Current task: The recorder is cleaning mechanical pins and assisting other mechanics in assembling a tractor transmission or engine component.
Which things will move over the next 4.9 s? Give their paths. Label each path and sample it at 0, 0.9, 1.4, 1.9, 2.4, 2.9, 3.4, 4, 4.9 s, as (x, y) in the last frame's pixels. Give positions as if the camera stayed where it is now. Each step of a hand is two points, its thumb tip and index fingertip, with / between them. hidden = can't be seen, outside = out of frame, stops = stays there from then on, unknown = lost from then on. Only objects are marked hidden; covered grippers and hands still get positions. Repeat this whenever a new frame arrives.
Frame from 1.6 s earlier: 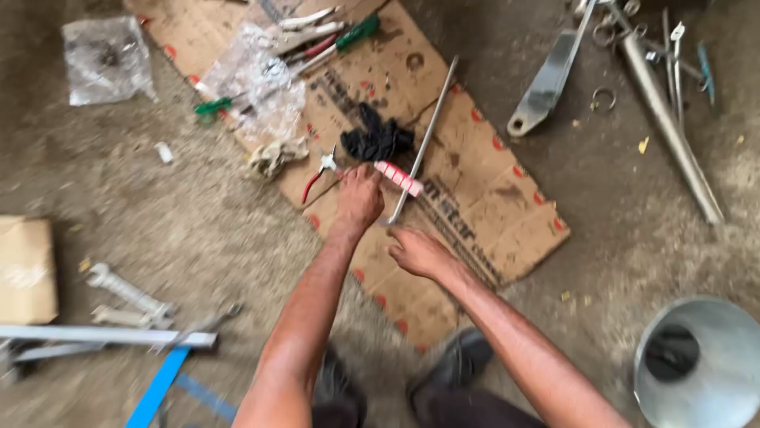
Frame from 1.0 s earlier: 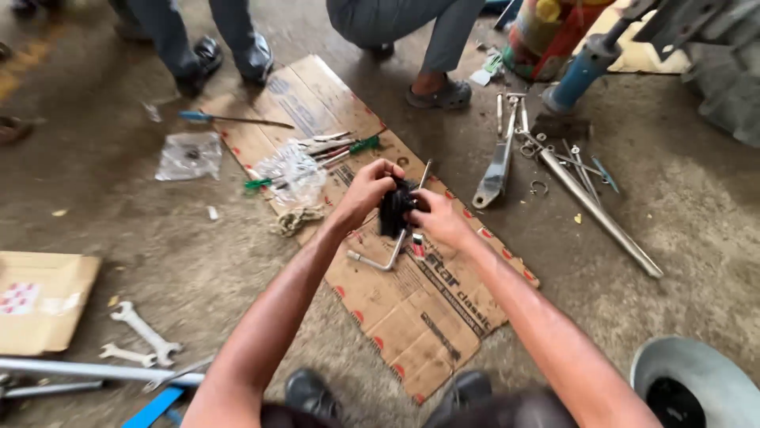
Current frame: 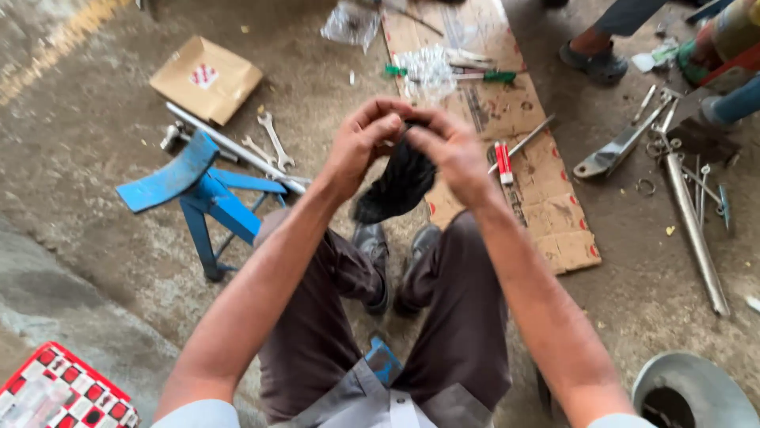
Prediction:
black cloth rag: (398, 181) hidden hidden hidden (165, 187) (89, 198) outside (147, 415) (85, 372)
red and white checkered packet: (65, 395) (65, 395) (65, 395) (65, 395) (65, 395) (65, 395) (65, 395) outside outside
left hand: (395, 115)/(406, 105) (161, 84)/(176, 80) (203, 148)/(207, 140) (114, 181)/(120, 168) (91, 184)/(98, 171) outside/(11, 211) outside outside outside
right hand: (410, 135)/(404, 116) (216, 187)/(191, 156) (176, 193)/(143, 172) (165, 184)/(138, 167) (96, 186)/(75, 159) (73, 204)/(71, 194) outside outside outside

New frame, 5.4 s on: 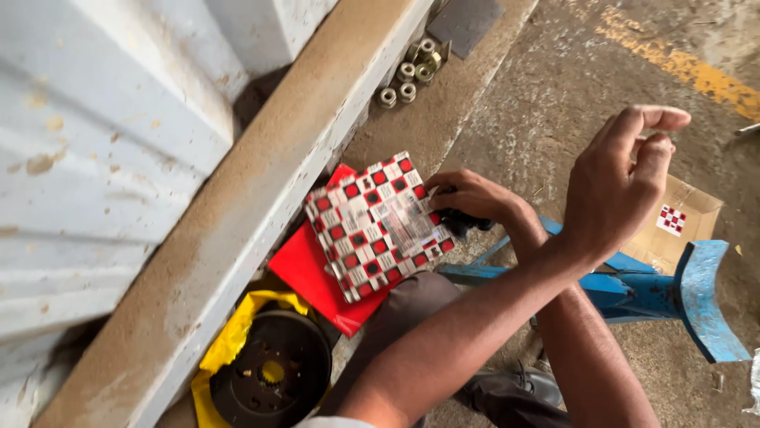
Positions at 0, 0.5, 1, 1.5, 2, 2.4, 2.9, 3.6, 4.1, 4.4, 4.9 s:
black cloth rag: (463, 219) (452, 186) (498, 151) (500, 163) (494, 171) (516, 194) outside outside outside outside outside
red and white checkered packet: (379, 226) (365, 243) (365, 243) (365, 243) (365, 243) (365, 243) (365, 243) hidden hidden hidden hidden
bunch of metal lug nuts: (410, 74) (410, 74) (410, 74) (454, 51) (469, 55) (469, 55) outside outside outside outside outside
left hand: (658, 140)/(674, 127) (658, 134)/(673, 120) (446, 97)/(452, 72) (436, 90)/(445, 66) (474, 93)/(476, 85) (469, 82)/(470, 70) outside outside outside outside outside
right hand: (431, 203)/(425, 189) (431, 157)/(419, 145) (504, 115)/(499, 111) (500, 126)/(495, 125) (510, 129)/(507, 125) (533, 150)/(528, 144) outside outside outside outside outside

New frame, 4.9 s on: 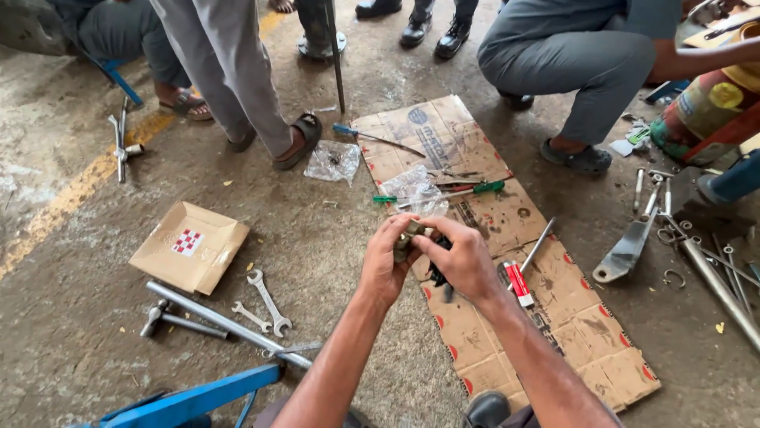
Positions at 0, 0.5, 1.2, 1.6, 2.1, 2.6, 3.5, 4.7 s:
black cloth rag: (441, 266) (448, 253) (432, 274) (431, 276) (440, 274) (450, 273) (424, 278) (415, 265)
bunch of metal lug nuts: (407, 240) (410, 231) (408, 246) (404, 255) (407, 250) (407, 241) (413, 252) (399, 253)
left hand: (400, 219)/(411, 216) (401, 227)/(415, 206) (407, 230)/(414, 215) (401, 233)/(406, 230) (408, 238)/(417, 229) (386, 222)/(403, 226) (409, 236)/(417, 240) (401, 229)/(408, 239)
right hand: (418, 240)/(419, 221) (439, 219)/(437, 206) (424, 239)/(420, 227) (420, 251)/(409, 230) (429, 237)/(423, 225) (444, 222)/(433, 214) (415, 250)/(416, 225) (399, 250)/(399, 221)

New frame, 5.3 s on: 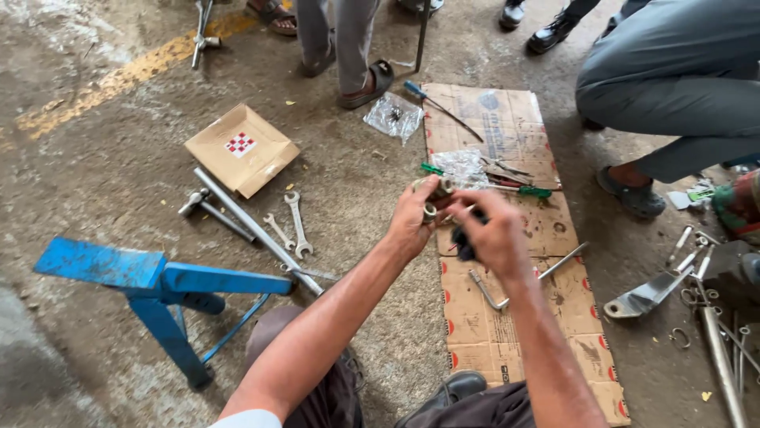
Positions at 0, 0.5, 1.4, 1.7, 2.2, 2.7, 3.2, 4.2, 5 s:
black cloth rag: (465, 240) (462, 243) (465, 238) (462, 238) (438, 251) (442, 259) (449, 254) (462, 240) (460, 245)
bunch of metal lug nuts: (437, 202) (447, 189) (453, 193) (450, 199) (423, 206) (427, 204) (439, 212) (447, 212) (448, 211)
left hand: (431, 176)/(439, 180) (441, 174)/(442, 171) (433, 177)/(447, 172) (438, 177)/(442, 179) (414, 175)/(429, 185) (429, 172)/(446, 177) (457, 183)/(473, 180) (449, 167)/(473, 188) (450, 167)/(474, 190)
right hand: (457, 208)/(461, 194) (455, 214)/(461, 195) (459, 206)/(469, 182) (456, 212)/(463, 185) (427, 229)/(425, 203) (427, 228)/(441, 187) (432, 237)/(452, 192) (434, 234)/(454, 187) (435, 238)/(455, 185)

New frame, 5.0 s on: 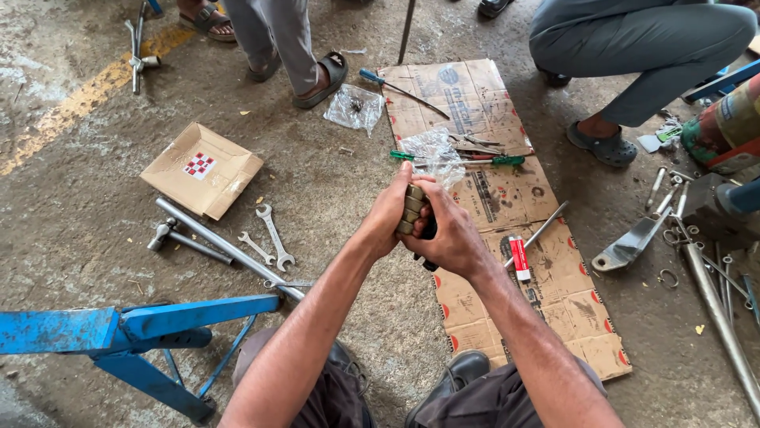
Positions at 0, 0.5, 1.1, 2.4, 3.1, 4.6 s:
black cloth rag: (427, 241) (426, 229) (555, 269) (598, 283) (576, 270) (567, 245)
bunch of metal lug nuts: (411, 209) (416, 211) (543, 226) (610, 235) (584, 190) (564, 193)
left hand: (405, 164)/(434, 183) (409, 168)/(429, 180) (552, 177)/(572, 205) (630, 240)/(639, 225) (606, 166)/(596, 178) (557, 154)/(572, 175)
right hand: (402, 239)/(413, 182) (408, 234)/(420, 179) (538, 250)/(565, 199) (619, 232)/(599, 232) (592, 220)/(575, 216) (578, 209)/(583, 213)

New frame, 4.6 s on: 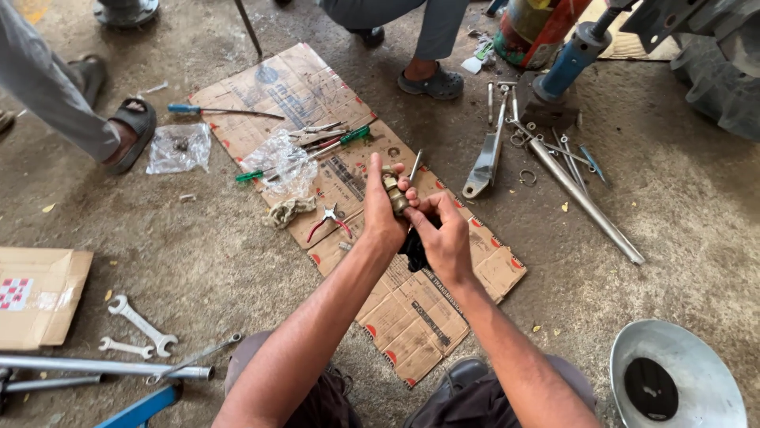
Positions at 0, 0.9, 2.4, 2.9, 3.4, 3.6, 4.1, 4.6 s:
black cloth rag: (414, 250) (447, 249) (444, 250) (443, 249) (423, 252) (430, 249) (429, 242) (431, 249)
bunch of metal lug nuts: (394, 194) (424, 209) (425, 215) (418, 214) (410, 206) (408, 204) (415, 209) (417, 208)
left hand: (373, 156)/(398, 167) (429, 168)/(437, 201) (435, 175)/(447, 197) (423, 171)/(434, 197) (411, 167)/(419, 192) (410, 166)/(418, 190) (415, 165)/(430, 197) (414, 167)/(431, 196)
right hand: (409, 210)/(416, 210) (445, 193)/(440, 190) (437, 204)/(440, 190) (430, 209)/(429, 190) (398, 233)/(420, 173) (407, 233)/(420, 176) (408, 235)/(426, 176) (406, 233)/(430, 172)

